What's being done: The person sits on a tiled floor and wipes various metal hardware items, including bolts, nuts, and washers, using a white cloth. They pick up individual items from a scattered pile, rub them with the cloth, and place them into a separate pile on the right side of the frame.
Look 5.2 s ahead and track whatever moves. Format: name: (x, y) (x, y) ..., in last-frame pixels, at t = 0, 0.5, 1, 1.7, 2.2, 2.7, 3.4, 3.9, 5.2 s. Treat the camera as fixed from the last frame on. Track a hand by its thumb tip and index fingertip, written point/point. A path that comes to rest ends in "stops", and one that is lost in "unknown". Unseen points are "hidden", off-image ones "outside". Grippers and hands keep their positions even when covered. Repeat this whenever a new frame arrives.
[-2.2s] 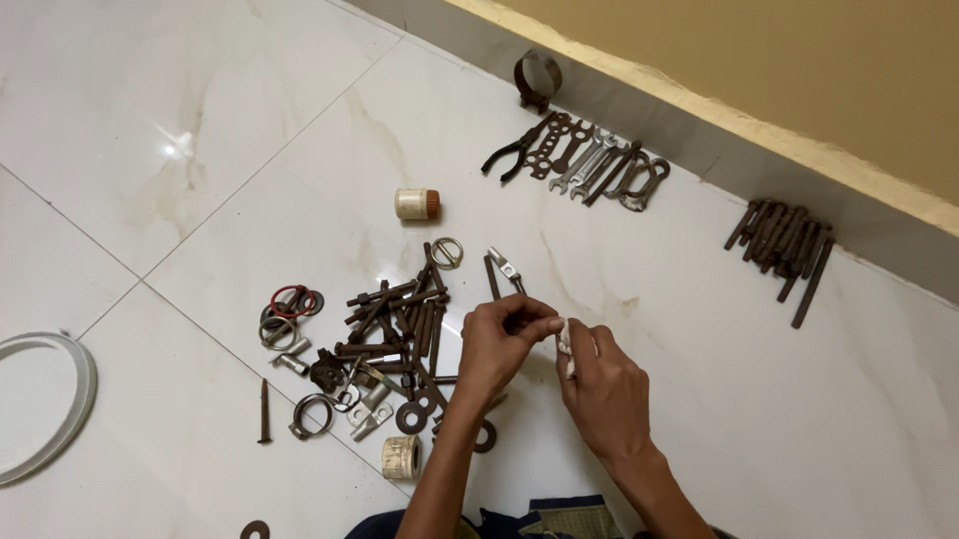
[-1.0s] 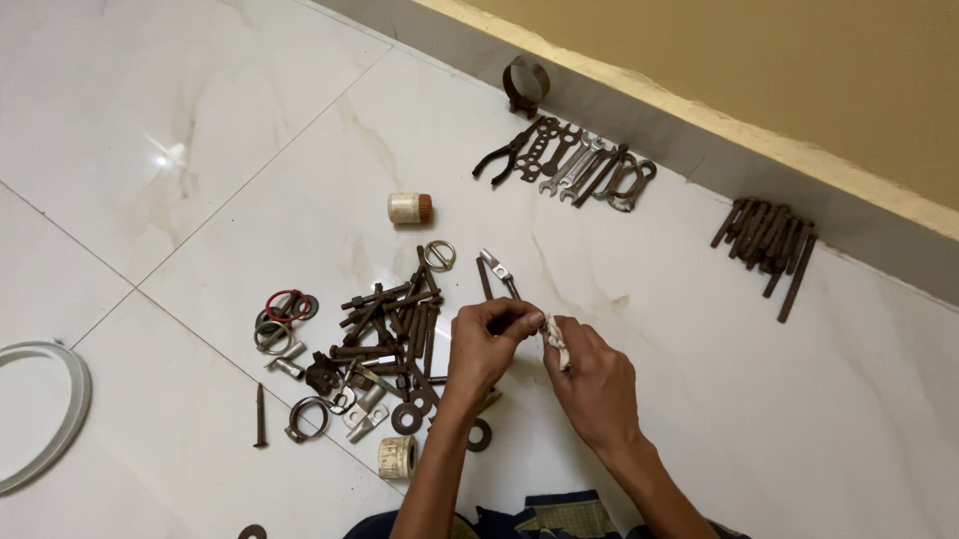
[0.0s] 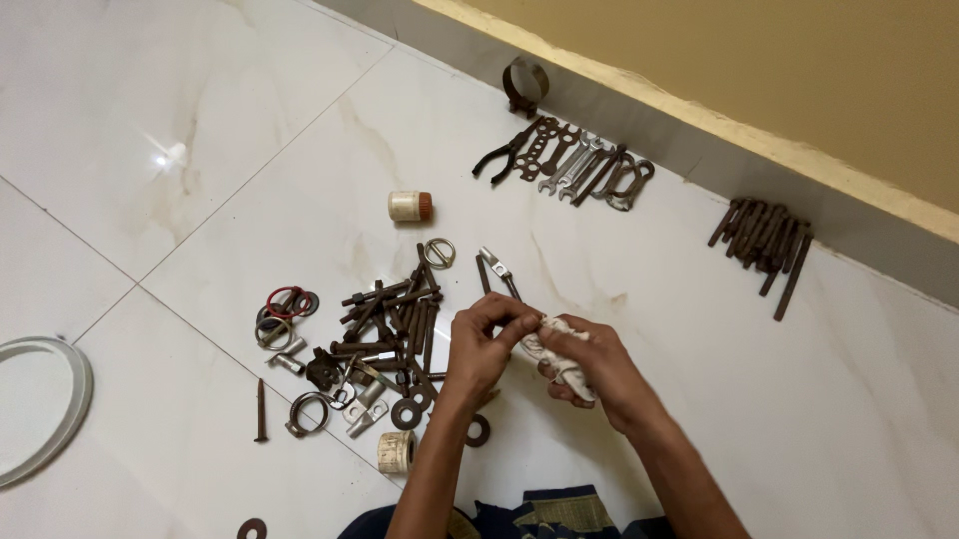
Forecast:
white cloth: (560, 353) (550, 339) (572, 363) (573, 368) (557, 337) (574, 362) (560, 345) (569, 337) (586, 353)
rusty bolt: hidden hidden (548, 343) (541, 336) (545, 339) (549, 342) (537, 327) (535, 349) (560, 346)
left hand: (535, 322)/(538, 319) (539, 317)/(537, 310) (538, 325)/(542, 317) (536, 330)/(542, 324) (541, 319)/(542, 313) (537, 324)/(542, 315) (535, 314)/(537, 313) (519, 301)/(519, 313) (550, 357)/(562, 340)
right hand: (548, 329)/(537, 336) (546, 341)/(553, 321) (554, 332)/(546, 344) (555, 337)/(545, 346) (551, 333)/(559, 321) (554, 333)/(542, 344) (543, 334)/(543, 339) (558, 333)/(573, 321) (567, 333)/(575, 338)

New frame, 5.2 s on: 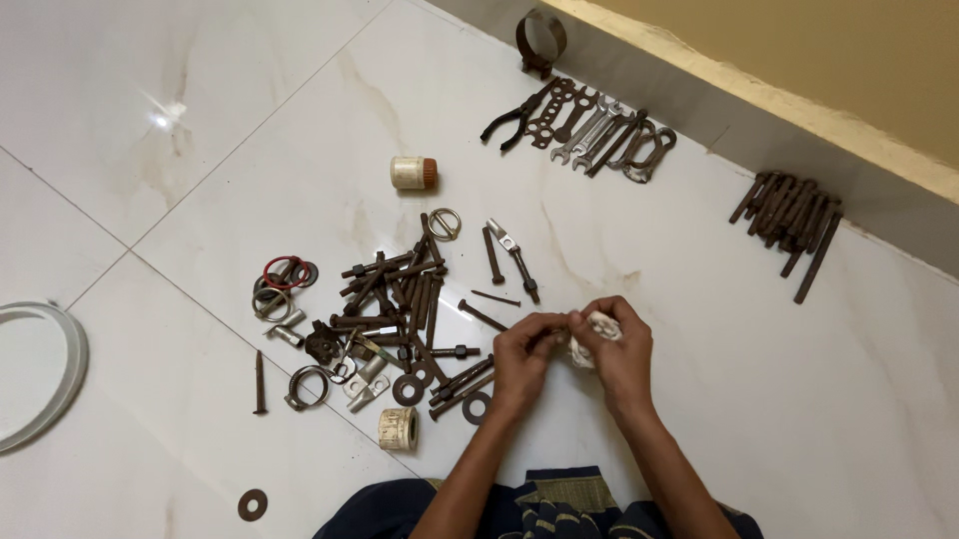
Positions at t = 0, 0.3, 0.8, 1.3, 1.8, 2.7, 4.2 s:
right hand: (574, 314)/(583, 319) (578, 315)/(589, 305) (578, 301)/(573, 317) (563, 317)/(572, 315) (588, 308)/(580, 316) (587, 308)/(588, 321) (584, 302)/(601, 325)

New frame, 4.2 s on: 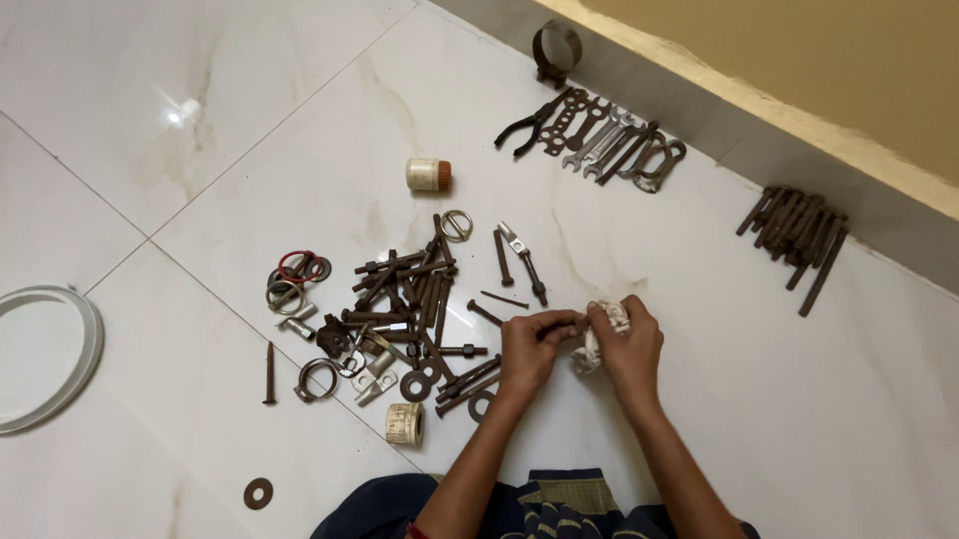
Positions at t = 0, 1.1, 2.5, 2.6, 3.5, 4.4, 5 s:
white cloth: (598, 334) (600, 332) (597, 331) (597, 333) (593, 345) (595, 357) (586, 376)
right hand: (592, 303)/(608, 327) (592, 305)/(599, 317) (588, 301)/(609, 318) (588, 301)/(604, 318) (591, 294)/(593, 310) (614, 308)/(596, 312) (574, 324)/(563, 336)

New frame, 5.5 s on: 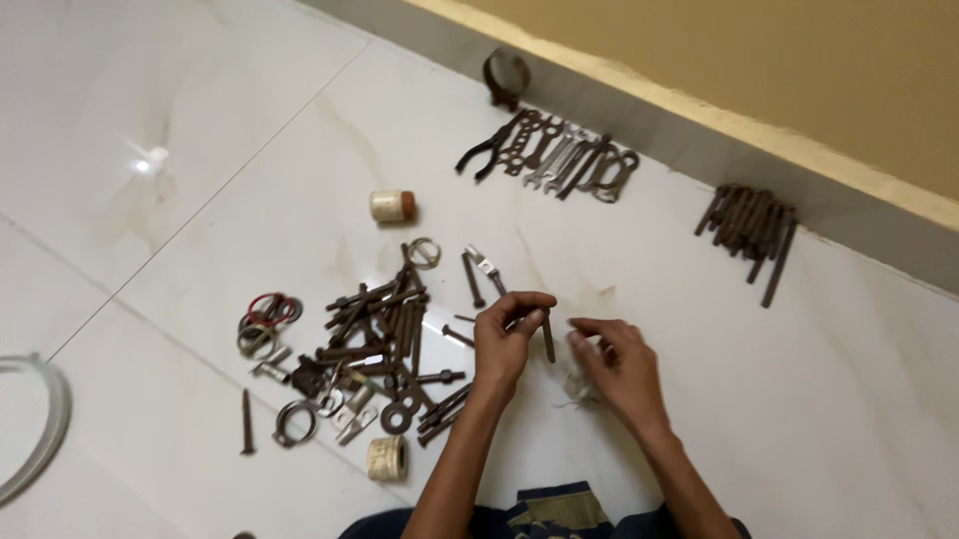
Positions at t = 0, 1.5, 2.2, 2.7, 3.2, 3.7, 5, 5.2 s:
white cloth: (580, 383) (580, 383) (575, 357) (583, 318) (580, 367) (562, 323) (567, 315) (568, 314)
rusty bolt: (547, 335) (782, 244) hidden hidden hidden hidden hidden hidden
dark bolt with nut: (499, 284) (499, 284) (504, 292) (527, 308) (551, 327) hidden hidden hidden
left hand: (539, 315)/(550, 301) (665, 283)/(657, 250) (523, 316)/(507, 300) (512, 301)/(517, 294) (550, 316)/(563, 315) (558, 301)/(559, 314) (554, 288)/(546, 320) (553, 292)/(546, 324)
right hand: (570, 343)/(575, 328) (772, 243)/(788, 233) (560, 375)/(565, 324) (586, 342)/(585, 299) (588, 322)/(573, 336) (575, 323)/(582, 300) (567, 304)/(568, 297) (562, 320)/(570, 304)

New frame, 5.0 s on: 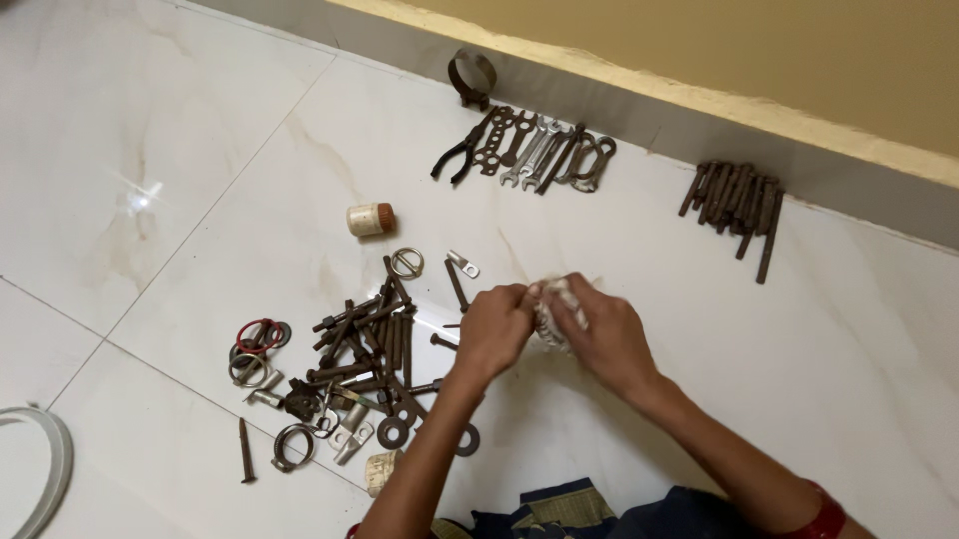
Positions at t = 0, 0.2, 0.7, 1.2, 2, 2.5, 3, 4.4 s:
white cloth: (557, 311) (556, 310) (572, 313) (588, 318) (567, 324) (552, 329) (572, 369) (527, 328)
dark bolt with nut: hidden hidden (543, 304) (507, 286) (533, 302) (531, 308) (532, 315) hidden
left hand: (537, 287)/(533, 320) (536, 291)/(533, 324) (541, 296)/(531, 304) (501, 294)/(499, 288) (531, 299)/(532, 290) (530, 300)/(529, 300) (527, 309)/(535, 295) (518, 298)/(516, 298)
right hand: (552, 302)/(553, 294) (547, 320)/(553, 302) (583, 280)/(582, 290) (617, 293)/(594, 292) (542, 315)/(546, 307) (540, 318)/(547, 317) (548, 306)/(531, 330) (528, 307)/(529, 320)

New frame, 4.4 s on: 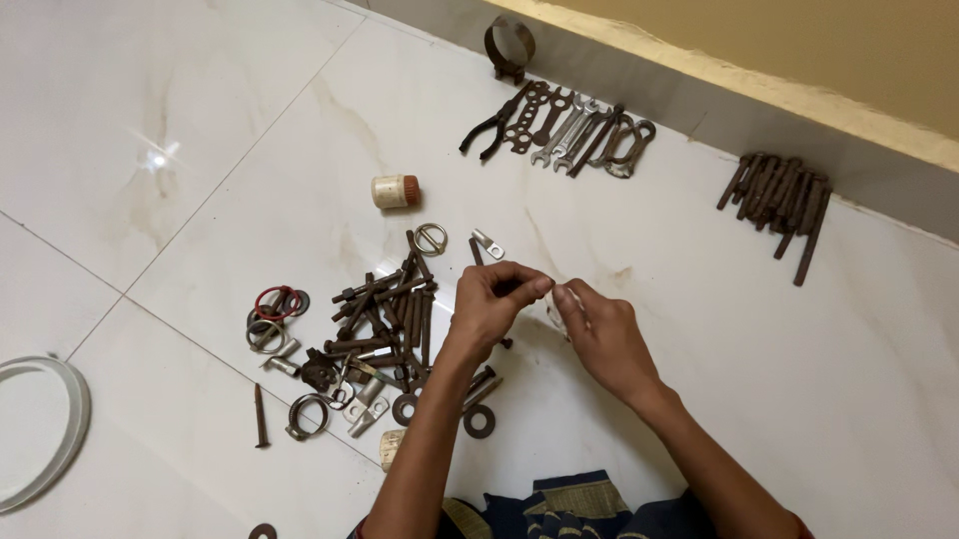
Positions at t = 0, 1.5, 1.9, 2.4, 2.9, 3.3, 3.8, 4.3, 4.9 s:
white cloth: (557, 314) (554, 309) (574, 384) (563, 329) (662, 320) (583, 351) (569, 331) (587, 330) (564, 323)
left hand: (546, 283)/(543, 283) (546, 278)/(546, 278) (549, 278)/(554, 279) (543, 279)/(546, 277) (555, 281)/(547, 299) (540, 279)/(553, 271) (510, 266)/(520, 257) (542, 274)/(545, 263) (544, 273)/(545, 296)
right hand: (558, 293)/(556, 306) (556, 292)/(557, 307) (566, 289)/(555, 315) (560, 283)/(545, 311) (554, 303)/(573, 303) (572, 279)/(552, 310) (564, 307)/(572, 287) (585, 296)/(588, 305) (556, 310)/(572, 297)

